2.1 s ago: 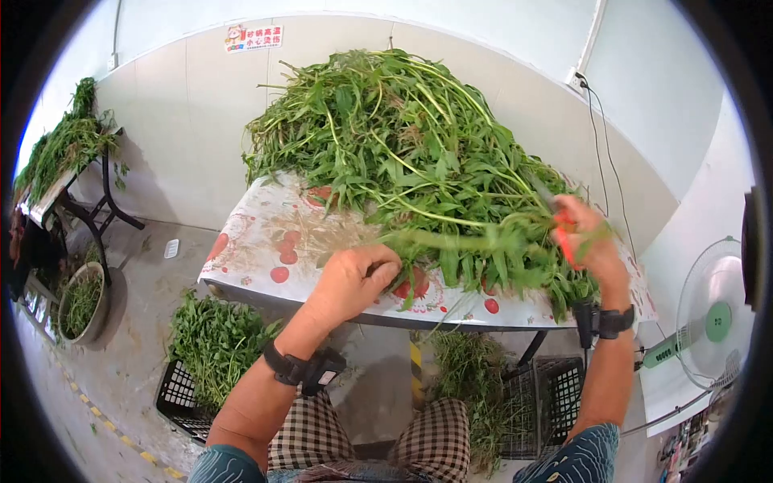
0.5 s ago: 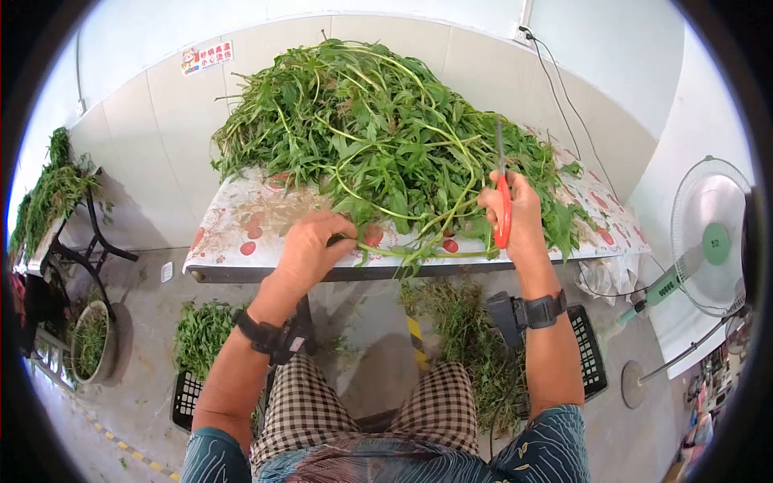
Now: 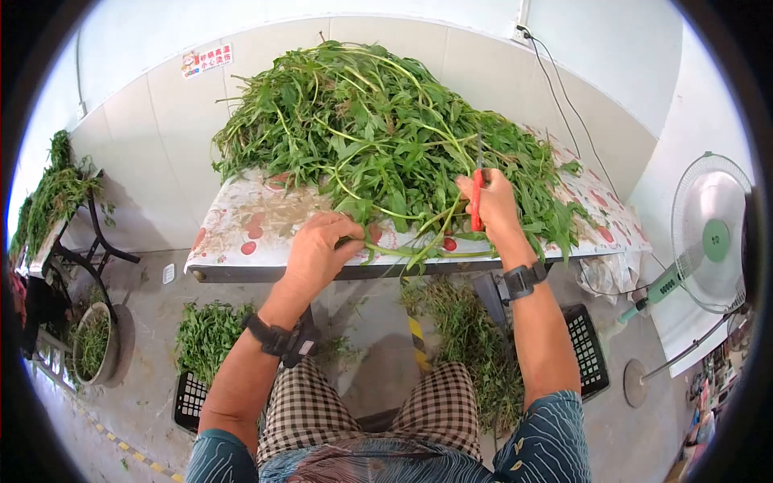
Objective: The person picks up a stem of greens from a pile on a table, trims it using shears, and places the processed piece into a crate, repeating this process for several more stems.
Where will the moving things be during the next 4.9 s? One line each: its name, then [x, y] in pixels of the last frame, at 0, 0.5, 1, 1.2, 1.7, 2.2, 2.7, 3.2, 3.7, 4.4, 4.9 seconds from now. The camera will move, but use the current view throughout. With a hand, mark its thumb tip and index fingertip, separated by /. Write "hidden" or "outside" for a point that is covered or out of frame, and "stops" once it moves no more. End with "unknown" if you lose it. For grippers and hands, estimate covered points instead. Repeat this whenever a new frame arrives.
red-handled scissors: [478, 187] [579, 199] [547, 257] [507, 284] [478, 308] [473, 313] [454, 256] [413, 324] [399, 334] [439, 339] [407, 367]
slender leafy green stem: [464, 159] [551, 162] [535, 223] [492, 255] [470, 282] [461, 276] [375, 215] [334, 259] [329, 274] [285, 301] [296, 314]
long curved leafy green stem: [429, 254] [419, 241] [402, 269] stops
left hand: [356, 245]/[355, 235] [341, 236]/[339, 226] [354, 270]/[358, 260] [385, 334]/[388, 331] [378, 373]/[379, 370] [371, 384]/[374, 374] [354, 341]/[359, 338] [359, 338]/[368, 335] [353, 324]/[356, 312] [291, 305]/[299, 300] [287, 313]/[297, 301]
right hand: [464, 184]/[475, 176] [565, 185]/[570, 171] [536, 242]/[545, 222] [486, 271]/[501, 250] [461, 297]/[476, 274] [449, 313]/[468, 282] [427, 254]/[436, 225] [396, 336]/[398, 305] [384, 346]/[387, 310] [445, 359]/[423, 315] [407, 363]/[387, 354]

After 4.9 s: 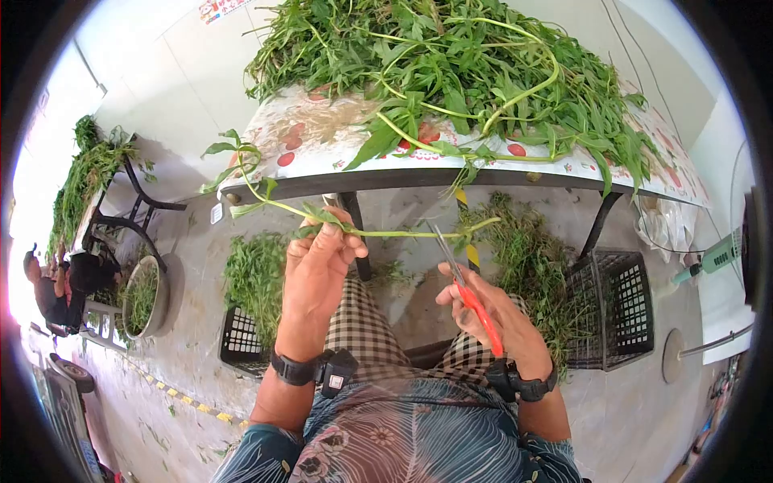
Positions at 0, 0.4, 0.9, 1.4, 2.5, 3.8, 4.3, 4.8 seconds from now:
red-handled scissors: [467, 293] [484, 291] [531, 260] [612, 134] [571, 108] [518, 221] [511, 250] [468, 279]
slender leafy green stem: [338, 227] [309, 216] [308, 202] [283, 213] [320, 203] [406, 201] [372, 225] [349, 241]
long curved leafy green stem: [489, 156] [489, 156] [489, 156] [489, 156] [516, 77] [485, 245] [482, 290] [386, 312]
left hand: [326, 225]/[339, 210] [345, 234]/[354, 222] [326, 226]/[334, 220] [300, 213]/[314, 246] [355, 208]/[372, 218] [482, 250]/[481, 244] [415, 246]/[432, 264] [384, 288]/[390, 299]
right hand: [469, 288]/[445, 277] [464, 305]/[459, 282] [501, 266]/[509, 239] [584, 120]/[595, 102] [542, 104]/[553, 67] [488, 220]/[501, 192] [484, 269]/[486, 227] [440, 298]/[444, 260]

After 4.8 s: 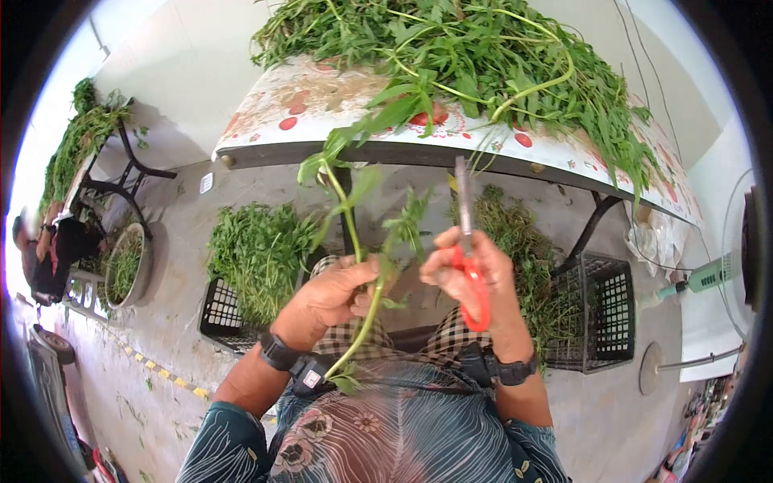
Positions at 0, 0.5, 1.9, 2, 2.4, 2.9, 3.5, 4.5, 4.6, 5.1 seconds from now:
red-handled scissors: [469, 260] [496, 286] [480, 310] [482, 310] [480, 310] [479, 309] [466, 311] [464, 325] [462, 322] [447, 251]
slender leafy green stem: [347, 211] [144, 256] [262, 223] [266, 226] [275, 230] [307, 225] [300, 223] [212, 184] [198, 180] [276, 181]
long curved leafy green stem: [379, 287] [196, 223] [325, 230] [325, 230] [334, 230] [347, 209] [360, 231] [315, 155] [307, 154] [342, 171]
left hand: [378, 263]/[384, 275] [163, 245]/[172, 213] [304, 219]/[325, 204] [309, 222]/[327, 210] [316, 225]/[321, 219] [333, 207]/[340, 195] [344, 221]/[361, 213] [283, 152]/[289, 138] [270, 151]/[273, 137] [343, 169]/[348, 160]
right hand: [439, 276]/[444, 238] [493, 291]/[471, 257] [466, 315]/[455, 291] [466, 315]/[455, 290] [467, 324]/[453, 288] [466, 334]/[464, 277] [454, 311]/[440, 295] [458, 327]/[437, 304] [456, 320]/[433, 304] [430, 253]/[414, 232]

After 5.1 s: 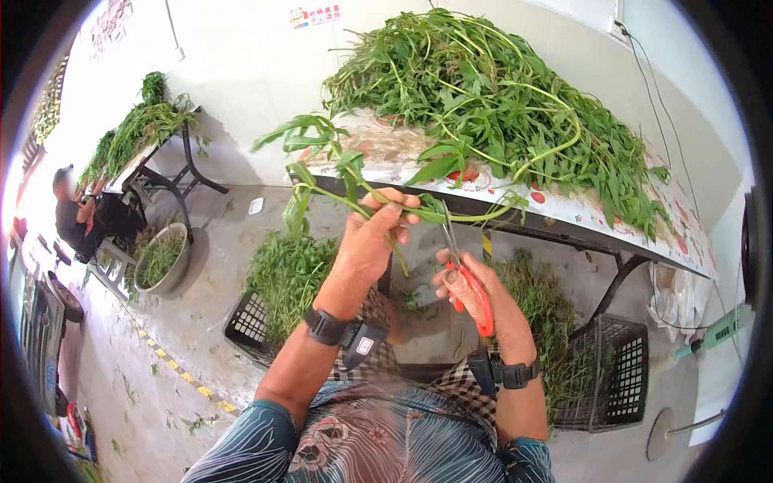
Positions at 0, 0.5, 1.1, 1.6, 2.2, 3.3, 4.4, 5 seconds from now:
red-handled scissors: [464, 275] [461, 260] [450, 253] [450, 245] [454, 251] [450, 254] [446, 277] [446, 288]
slender leafy green stem: [344, 202] [333, 188] [330, 200] [334, 199] [333, 189] [343, 205] [331, 247] [335, 240]
long curved leafy green stem: [393, 205] [389, 202] [377, 190] [383, 201] [385, 204] [388, 214] [391, 248] [384, 253]
left hand: [395, 202]/[399, 196] [382, 189]/[388, 184] [369, 186]/[375, 180] [381, 193]/[387, 188] [377, 190]/[385, 187] [387, 208]/[396, 204] [374, 246]/[382, 241] [384, 248]/[392, 244]
right hand: [450, 270]/[441, 261] [445, 252]/[440, 249] [439, 251]/[435, 236] [435, 239]/[433, 247] [440, 249]/[436, 245] [446, 250]/[433, 244] [439, 278]/[429, 269] [429, 296]/[425, 275]

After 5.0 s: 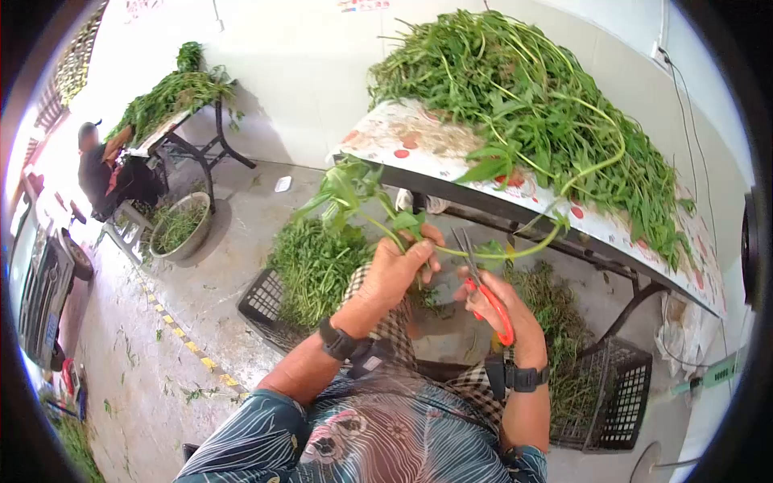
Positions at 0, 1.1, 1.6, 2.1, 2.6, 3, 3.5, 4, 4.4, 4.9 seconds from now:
red-handled scissors: [483, 290] [490, 280] [503, 241] [518, 235] [538, 248] [554, 259] [552, 286] [573, 294] [570, 305] [514, 300]
slender leafy green stem: [380, 227] [388, 221] [392, 187] [401, 182] [443, 181] [471, 192] [482, 203] [403, 208] [392, 223] [437, 247]
long curved leafy green stem: [429, 246] [438, 234] [445, 193] [416, 170] [457, 160] [488, 185] [491, 197] [422, 223] [404, 224] [446, 247]
left hand: [430, 242]/[437, 238] [436, 228]/[442, 224] [441, 186]/[445, 184] [438, 181]/[445, 191] [485, 189]/[491, 192] [505, 217]/[504, 215] [514, 227]/[514, 225] [451, 251]/[451, 249] [432, 241]/[441, 245] [471, 267]/[483, 274]
right hand: [467, 296]/[463, 274] [481, 282]/[474, 266] [486, 241]/[479, 234] [501, 233]/[500, 236] [527, 259]/[530, 246] [544, 269]/[543, 251] [542, 294]/[545, 277] [570, 286]/[568, 270] [568, 293]/[572, 276] [493, 294]/[504, 273]

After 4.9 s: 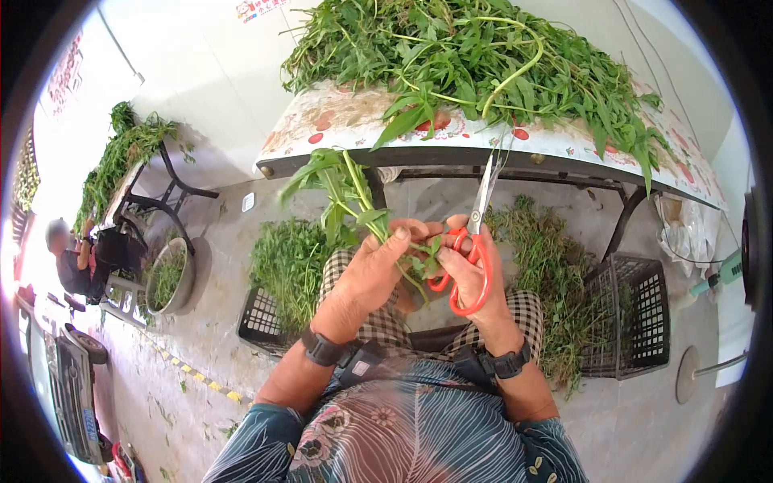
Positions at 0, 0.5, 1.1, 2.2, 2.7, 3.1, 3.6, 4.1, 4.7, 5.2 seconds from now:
red-handled scissors: [469, 251] [447, 258] [434, 275] [447, 265] [450, 263] [475, 271] [537, 293] [525, 287] [528, 282] [535, 285]
slender leafy green stem: [362, 221] [371, 224] [357, 217] [357, 222] [364, 219] [284, 226] [258, 262] [261, 243] hidden hidden
long curved leafy green stem: [372, 217] [379, 220] [369, 219] [366, 221] [370, 216] [286, 219] [260, 258] [263, 237] hidden hidden
left hand: [404, 230]/[424, 233] [394, 219]/[417, 223] [366, 205]/[397, 205] [364, 207]/[380, 216] [388, 216]/[401, 228] [294, 241]/[300, 248] [262, 272]/[266, 279] [271, 262]/[266, 259] [246, 219]/[251, 215] [389, 88]/[401, 78]
right hand: [441, 251]/[449, 224] [424, 263]/[432, 236] [415, 285]/[415, 259] [421, 274]/[428, 247] [424, 262]/[433, 244] [460, 269]/[462, 257] [535, 275]/[533, 274] [524, 268]/[521, 268] [525, 266]/[522, 265] [536, 270]/[530, 268]

